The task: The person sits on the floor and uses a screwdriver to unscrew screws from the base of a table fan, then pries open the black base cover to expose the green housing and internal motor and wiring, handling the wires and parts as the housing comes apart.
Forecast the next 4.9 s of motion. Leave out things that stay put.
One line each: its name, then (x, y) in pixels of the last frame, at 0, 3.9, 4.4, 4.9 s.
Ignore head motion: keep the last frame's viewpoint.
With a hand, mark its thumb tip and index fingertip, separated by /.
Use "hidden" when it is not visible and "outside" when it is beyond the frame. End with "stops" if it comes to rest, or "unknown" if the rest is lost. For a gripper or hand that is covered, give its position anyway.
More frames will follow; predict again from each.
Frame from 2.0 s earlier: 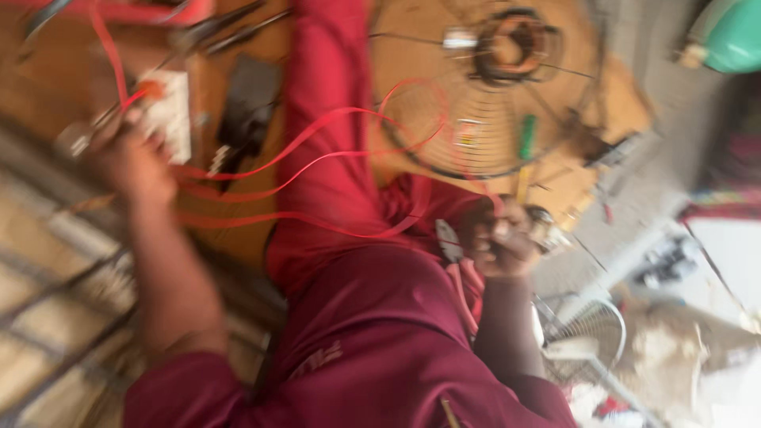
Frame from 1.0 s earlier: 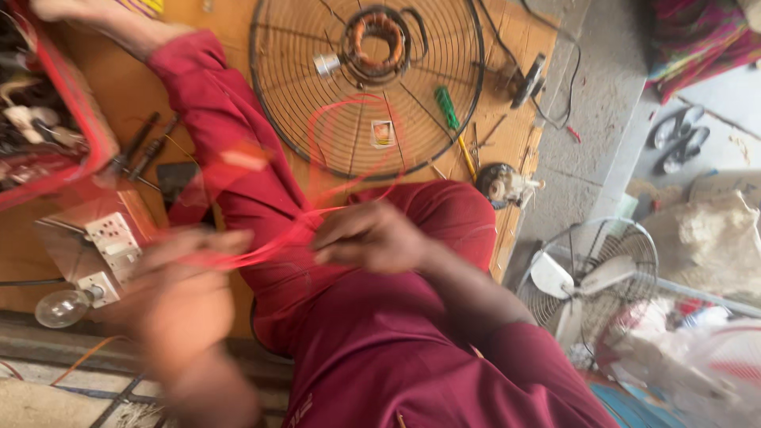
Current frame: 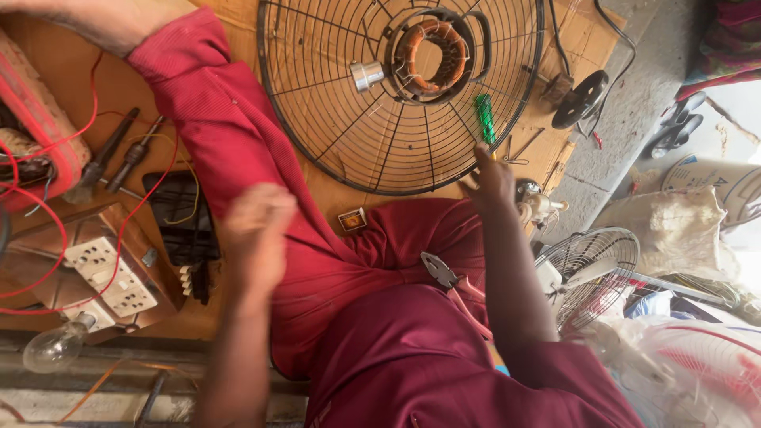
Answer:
black fan guard with motor stator: (402, 71) (460, 54) hidden hidden
left hand: (283, 201)/(277, 197) (242, 218)/(240, 206) (269, 228)/(268, 219) (272, 234)/(270, 226)
right hand: (476, 129)/(482, 139) outside unknown

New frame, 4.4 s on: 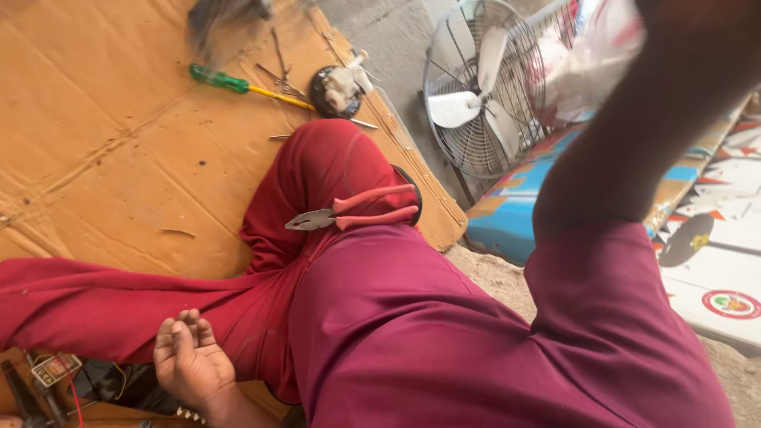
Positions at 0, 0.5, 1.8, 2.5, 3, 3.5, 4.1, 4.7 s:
black fan guard with motor stator: hidden hidden (506, 101) (500, 89) (509, 78) stops
left hand: (175, 326)/(169, 322) (179, 328)/(170, 326) (180, 324)/(166, 321) (185, 326)/(173, 320) (194, 305)/(182, 300) (202, 308)/(191, 304) (201, 308)/(191, 304) (194, 304)/(189, 300)

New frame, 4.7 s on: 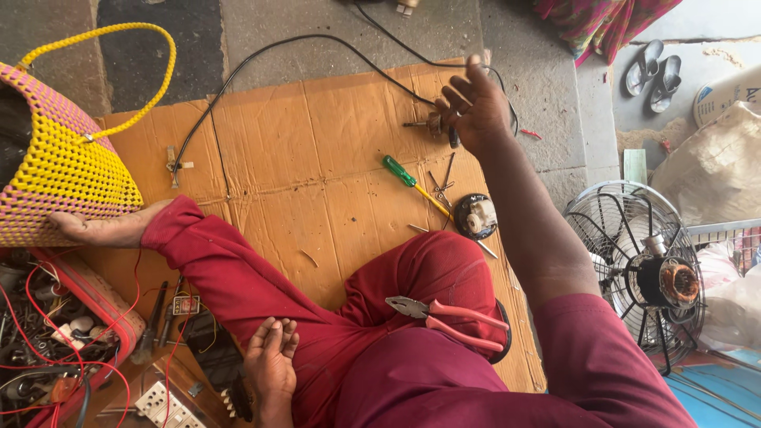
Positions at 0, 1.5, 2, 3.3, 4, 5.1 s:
green appliance housing with black base: hidden (473, 156) (334, 206) (364, 133) (385, 121) hidden
cream power cord with plug: hidden (480, 124) (356, 179) (340, 257) (374, 198) (216, 294)
left hand: (275, 322)/(274, 315) (352, 210)/(349, 168) (249, 270)/(214, 218) (294, 240)/(294, 240) (409, 225)/(396, 182) (185, 268)/(185, 264)
right hand: (476, 51)/(470, 60) (551, 239)/(577, 198) (452, 246)/(442, 203) (376, 154)/(363, 60) (387, 109)/(424, 65) unknown

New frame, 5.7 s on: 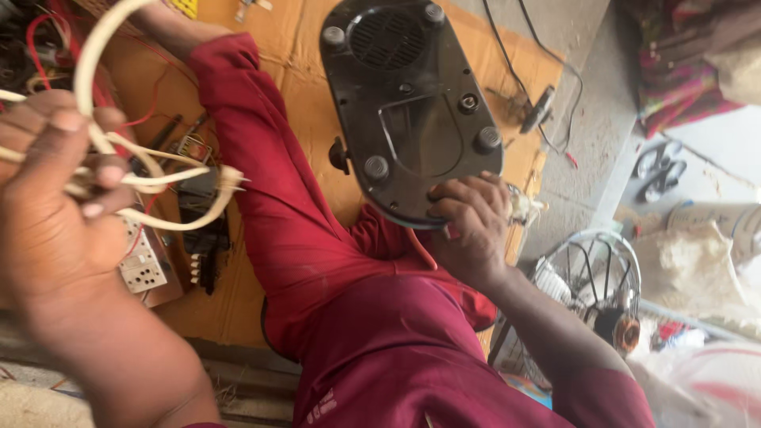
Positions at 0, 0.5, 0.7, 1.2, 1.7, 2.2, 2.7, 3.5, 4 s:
green appliance housing with black base: (410, 107) (405, 161) (405, 164) (412, 160) (412, 160) (412, 160) (412, 160) (421, 160) (412, 169)
cream power cord with plug: (125, 160) (218, 189) (205, 223) (197, 276) (264, 276) (220, 250) (195, 271) (193, 226) (176, 226)
left hand: (79, 123)/(74, 111) (211, 205)/(189, 179) (173, 252)/(139, 199) (98, 373)/(46, 323) (111, 362)/(48, 325) (227, 242)/(223, 225) (112, 218)/(117, 227) (135, 197)/(105, 206) (329, 204)/(331, 229)
right hand: (428, 214)/(434, 209) (399, 284)/(390, 264) (387, 297)/(387, 265) (313, 307)/(310, 295) (408, 344)/(397, 346) (464, 236)/(469, 189) (517, 220)/(523, 200) (503, 220)/(496, 207) (476, 220)/(458, 206)

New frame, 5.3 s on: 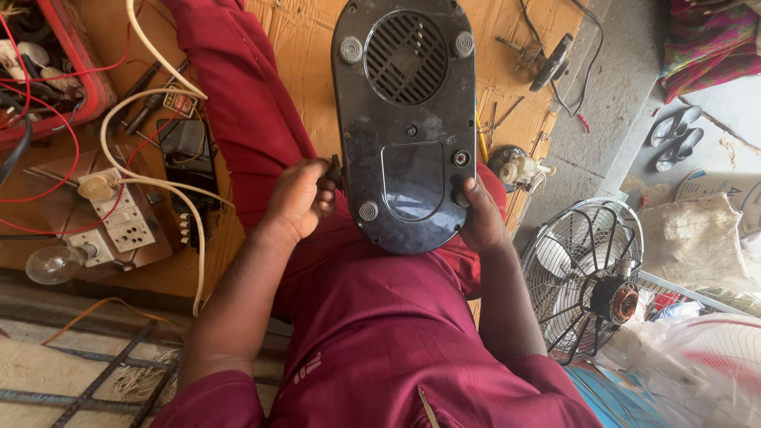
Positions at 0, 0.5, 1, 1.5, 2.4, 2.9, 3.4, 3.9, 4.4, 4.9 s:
green appliance housing with black base: (404, 125) (404, 125) (416, 107) (420, 107) (420, 98) (413, 99) (416, 103) (405, 118) stops
cream power cord with plug: (149, 181) (149, 181) (176, 189) (174, 179) (197, 250) (190, 251) (197, 217) (151, 185) stops
left hand: (328, 162)/(330, 164) (327, 161)/(333, 163) (123, 173)/(128, 176) (137, 166)/(108, 181) (141, 236)/(117, 236) (141, 228)/(139, 230) (157, 209)/(139, 220) (255, 154)/(254, 161) (329, 163)/(337, 163) (331, 164)/(341, 160)
right hand: (472, 178)/(451, 168) (471, 177)/(449, 167) (490, 173)/(470, 154) (495, 173)/(483, 165) (497, 160)/(480, 143) (493, 158)/(474, 140) (488, 166)/(477, 147) (459, 167)/(440, 158) (467, 162)/(454, 148) (468, 164)/(454, 147)

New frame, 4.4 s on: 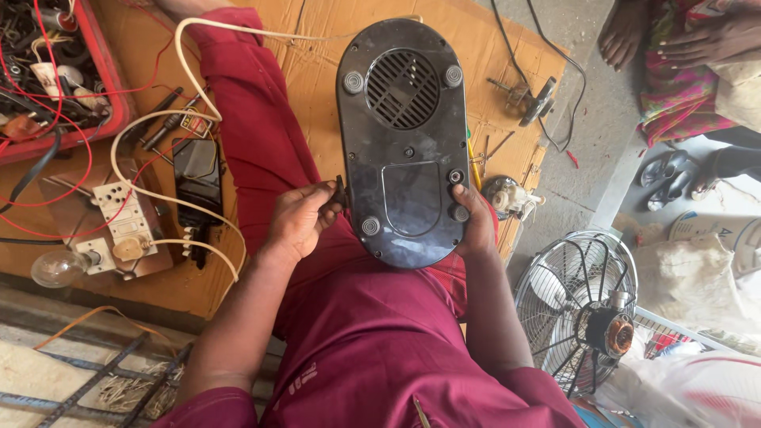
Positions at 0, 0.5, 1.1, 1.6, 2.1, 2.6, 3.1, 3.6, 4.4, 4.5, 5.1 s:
green appliance housing with black base: (403, 143) (405, 143) (404, 143) (404, 148) (403, 160) (402, 157) (399, 99) (398, 89) (401, 88) (401, 89) (396, 117)
left hand: (328, 186)/(336, 187) (331, 187)/(340, 184) (330, 188)/(338, 187) (330, 193)/(337, 196) (330, 207)/(334, 213) (329, 202)/(335, 206) (305, 111)/(316, 128) (303, 98)/(314, 114) (310, 120)/(320, 96) (314, 122)/(321, 97) (301, 146)/(317, 144)
right hand: (460, 189)/(447, 176) (460, 190)/(448, 175) (460, 190)/(447, 176) (460, 197)/(443, 184) (457, 211)/(444, 191) (457, 206)/(442, 186) (454, 150)/(455, 111) (450, 141)/(453, 106) (453, 143)/(452, 109) (453, 144)/(453, 110) (421, 197)/(430, 158)

